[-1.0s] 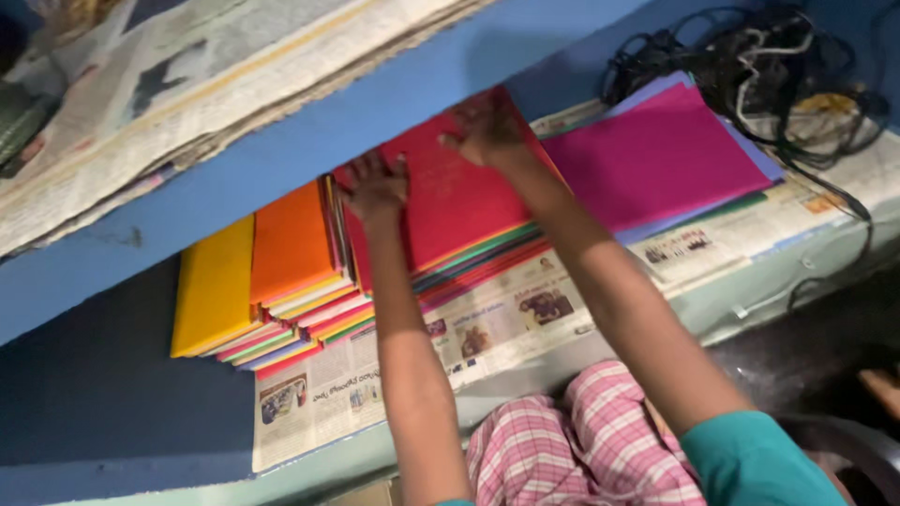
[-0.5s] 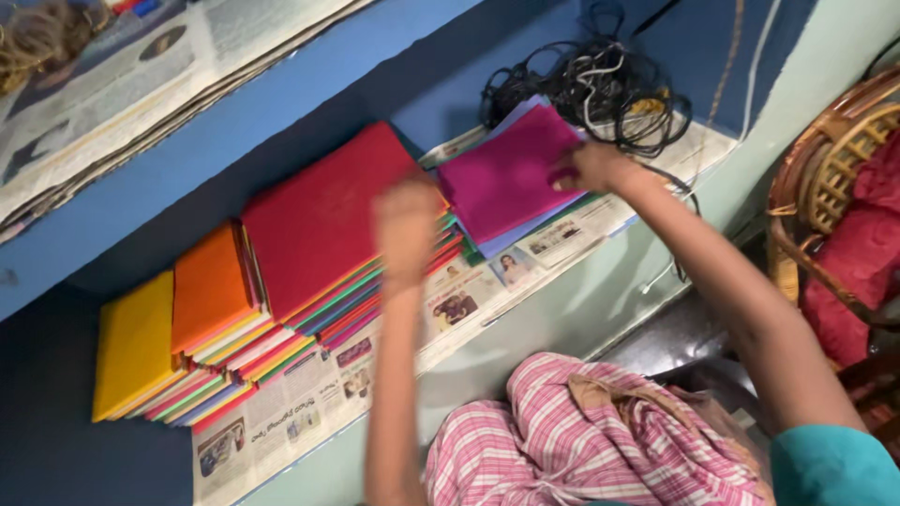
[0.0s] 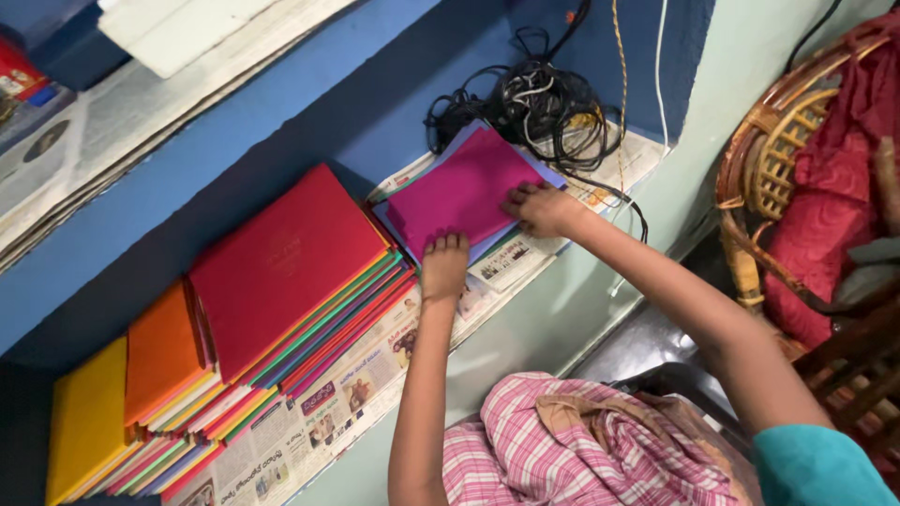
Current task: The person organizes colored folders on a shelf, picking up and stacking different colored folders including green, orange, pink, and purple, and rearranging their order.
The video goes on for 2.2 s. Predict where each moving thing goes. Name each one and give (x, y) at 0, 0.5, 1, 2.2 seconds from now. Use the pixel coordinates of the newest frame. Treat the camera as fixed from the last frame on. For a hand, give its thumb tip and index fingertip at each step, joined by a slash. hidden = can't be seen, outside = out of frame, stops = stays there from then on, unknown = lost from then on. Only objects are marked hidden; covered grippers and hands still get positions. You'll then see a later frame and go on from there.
magenta pink folder: (461, 194) (470, 198) (497, 410) (278, 252)
left hand: (459, 250)/(458, 240) (448, 253)/(451, 239) (395, 437)/(392, 402) (235, 360)/(245, 338)
right hand: (525, 229)/(505, 207) (537, 201)/(515, 191) (582, 331)/(547, 324) (368, 241)/(345, 238)

